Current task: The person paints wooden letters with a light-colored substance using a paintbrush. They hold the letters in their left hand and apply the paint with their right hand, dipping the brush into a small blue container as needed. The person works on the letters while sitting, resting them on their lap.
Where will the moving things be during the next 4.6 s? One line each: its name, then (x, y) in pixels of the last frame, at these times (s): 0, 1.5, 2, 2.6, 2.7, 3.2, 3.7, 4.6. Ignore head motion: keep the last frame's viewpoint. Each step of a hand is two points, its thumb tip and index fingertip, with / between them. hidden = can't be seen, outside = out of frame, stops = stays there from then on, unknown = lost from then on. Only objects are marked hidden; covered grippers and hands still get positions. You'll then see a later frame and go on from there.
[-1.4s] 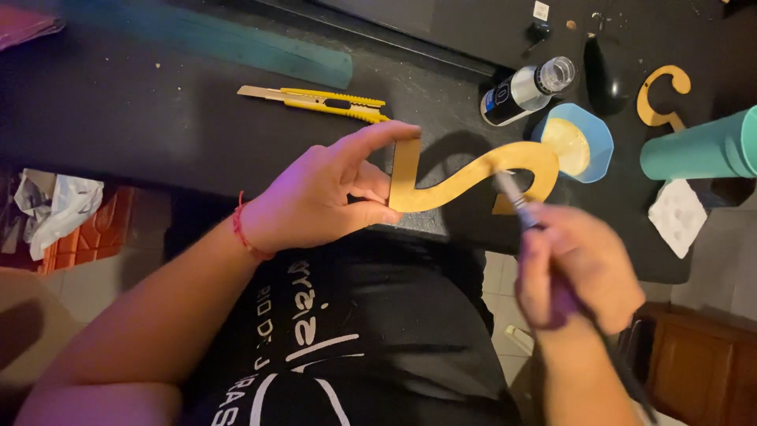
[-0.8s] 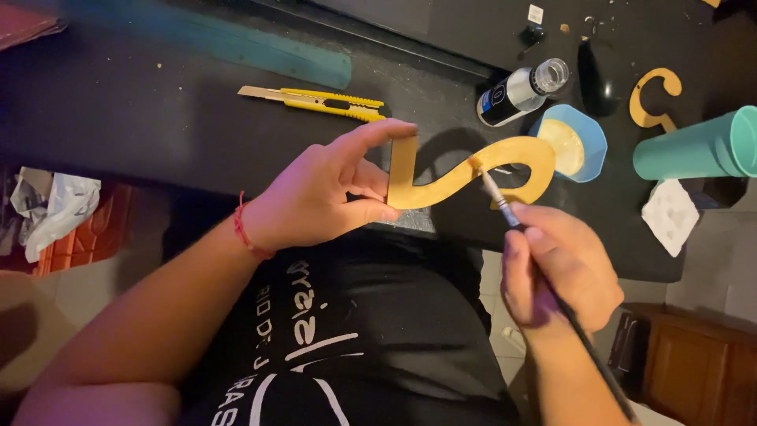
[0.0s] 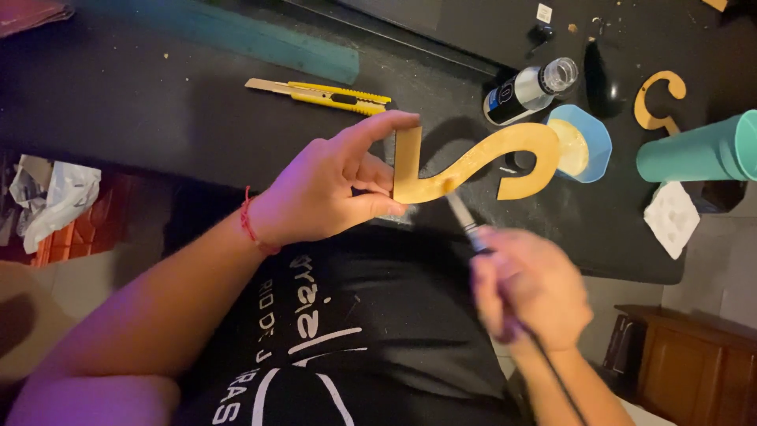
black-handled paintbrush: (516, 315) (492, 310) (512, 284) (546, 280) (576, 266) (546, 296) (602, 247) (605, 258)
wooden number 2: (471, 162) (460, 144) (462, 141) (467, 137) (465, 142) (468, 140) (468, 140) (473, 145)
left hand: (400, 215)/(416, 123) (405, 216)/(395, 115) (403, 216)/(388, 116) (400, 211)/(397, 116) (399, 210)/(397, 115) (398, 211)/(394, 108) (394, 208)/(394, 116) (396, 211)/(400, 127)
right hand: (485, 261)/(497, 272) (451, 266)/(464, 271) (494, 254)/(504, 260) (500, 226)/(508, 241) (530, 202)/(537, 215) (502, 252)/(521, 255) (574, 185)/(575, 179) (568, 190)/(573, 173)

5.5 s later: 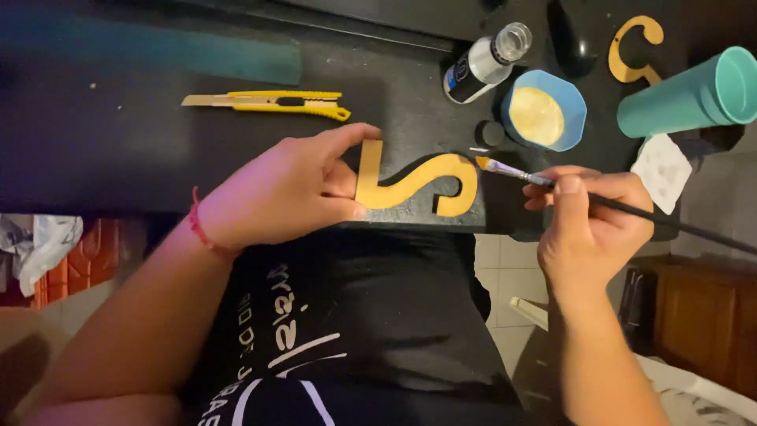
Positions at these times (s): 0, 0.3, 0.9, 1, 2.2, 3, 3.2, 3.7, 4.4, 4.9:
black-handled paintbrush: (615, 206) (554, 186) (570, 190) (564, 186) (569, 164) (574, 243) (641, 287) outside (745, 293) (626, 319)
wooden number 2: (416, 180) (417, 177) (417, 181) (416, 181) (415, 181) (419, 186) (433, 188) (583, 216) (668, 189) (679, 219)
left hand: (350, 213)/(384, 145) (362, 213)/(384, 142) (358, 214)/(384, 143) (357, 214)/(384, 142) (355, 214)/(383, 142) (356, 222)/(383, 142) (354, 229)/(371, 139) (467, 282)/(487, 150) (516, 287)/(545, 203) (529, 361)/(531, 177)
right hand: (573, 172)/(575, 191) (522, 163)/(521, 182) (521, 176)/(529, 177) (513, 175)/(520, 179) (500, 162)/(517, 167) (524, 226)/(531, 242) (601, 278)/(603, 280) (674, 244)/(699, 246) (637, 248)/(658, 187) (651, 257)/(656, 210)

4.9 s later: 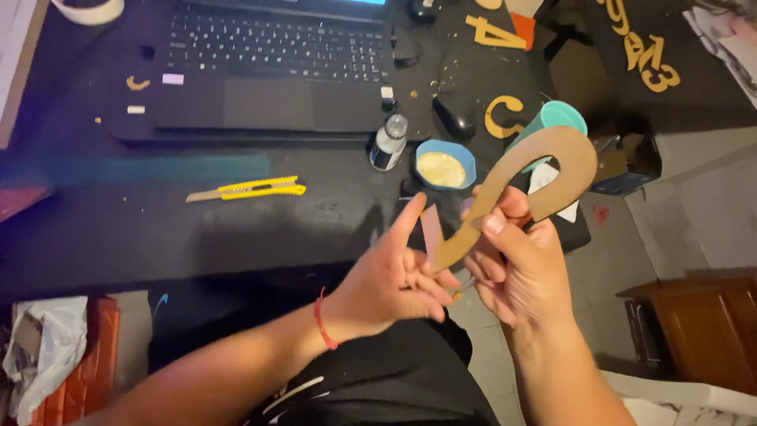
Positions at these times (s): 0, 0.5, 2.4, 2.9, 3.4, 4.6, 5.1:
black-handled paintbrush: (487, 266) (726, 132) outside (502, 43) (516, 93) outside (554, 89)
wooden number 2: (487, 195) (749, 51) (458, 26) stops
hook-shaped wooden cutout: (490, 118) (490, 118) (490, 118) (490, 118) (487, 120) outside (690, 89)
left hand: (445, 320)/(421, 199) (360, 285)/(355, 274) unknown
right hand: (481, 220)/(479, 195) outside/(754, 40) (486, 6)/(475, 5) outside (514, 113)/(509, 97) outside (573, 52)/(585, 53)

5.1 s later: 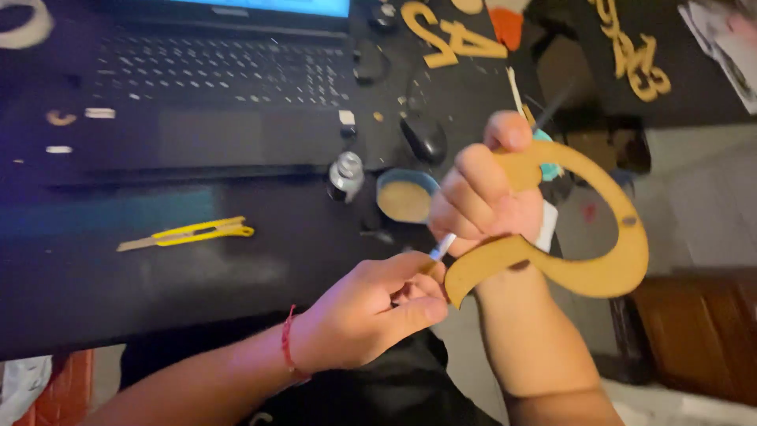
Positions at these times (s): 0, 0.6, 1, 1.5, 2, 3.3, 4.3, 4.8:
black-handled paintbrush: (491, 183) (444, 279) (522, 263) (512, 283) (621, 337) hidden hidden hidden
hook-shaped wooden cutout: (627, 248) (514, 220) (475, 249) (480, 271) (562, 265) hidden hidden hidden
angular wooden number 1: (524, 119) (524, 119) (524, 119) (524, 119) (524, 119) (503, 119) (507, 104) (478, 135)
left hand: (443, 306)/(437, 306) (391, 307)/(372, 338) (365, 291)/(365, 332) (383, 298)/(387, 341) (500, 307)/(514, 280) (533, 276)/(543, 273) (484, 280)/(469, 286) (534, 291)/(547, 293)
right hand: (514, 139)/(523, 149) (582, 198)/(477, 197) (442, 261)/(449, 253) (474, 264)/(441, 280) (570, 322)/(555, 346) (511, 114)/(509, 97) (510, 113)/(514, 101) unknown

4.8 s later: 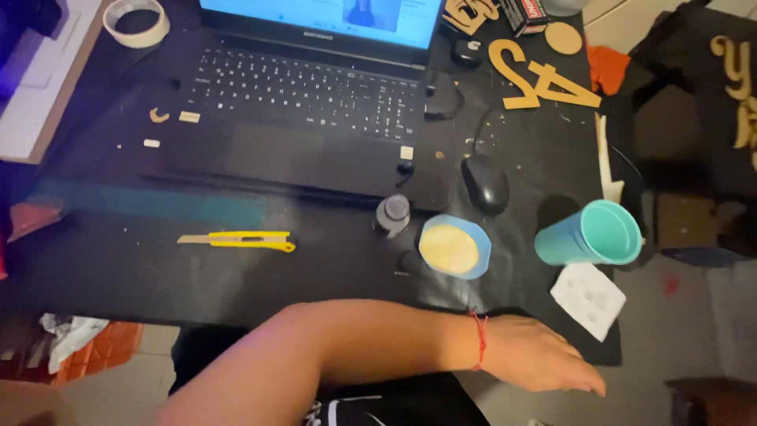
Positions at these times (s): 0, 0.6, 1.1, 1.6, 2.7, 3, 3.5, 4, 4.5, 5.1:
black-handled paintbrush: hidden (482, 414) (404, 421) (505, 394) (580, 329) (567, 300) (560, 283) (561, 287) (561, 279) (595, 337)
angular wooden number 1: (552, 187) (422, 298) (377, 265) (327, 259) (473, 259) (472, 251) (470, 253) (466, 244) (465, 242) (422, 285)
left hand: (582, 384)/(599, 388) (378, 322)/(414, 327) (350, 357)/(364, 271) (317, 336)/(309, 338) (439, 301)/(449, 248) (439, 296)/(451, 239) (439, 293)/(450, 237) (429, 285)/(446, 236) (430, 284)/(444, 232) (383, 314)/(396, 284)

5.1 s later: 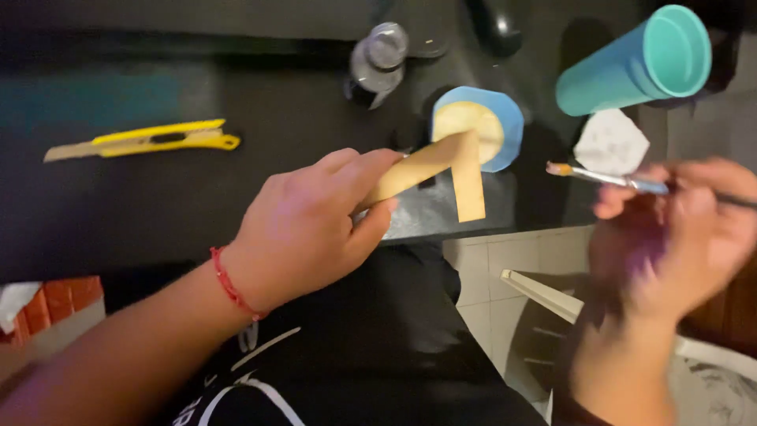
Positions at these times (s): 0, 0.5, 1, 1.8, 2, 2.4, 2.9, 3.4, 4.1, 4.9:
black-handled paintbrush: (668, 189) (584, 279) (560, 357) (599, 295) (594, 287) (599, 260) (559, 228) (602, 204) (461, 277) (502, 328)
angular wooden number 1: (438, 157) (391, 191) (379, 191) (382, 197) (377, 197) (371, 186) (363, 186) (343, 141) (368, 147) (372, 148)
left hand: (386, 205)/(397, 162) (339, 235)/(337, 205) (327, 237)/(320, 215) (326, 236)/(310, 223) (320, 236)/(310, 221) (321, 233)/(307, 212) (313, 231)/(301, 218) (337, 221)/(307, 193) (341, 238)/(362, 224) (334, 233)/(360, 213)
right hand: (679, 184)/(681, 178) (536, 252)/(547, 231) (520, 318)/(520, 301) (566, 274)/(568, 260) (551, 268)/(553, 251) (608, 268)/(602, 250) (536, 224)/(538, 217) (635, 220)/(627, 207) (434, 236)/(442, 228) (450, 289)/(463, 274)

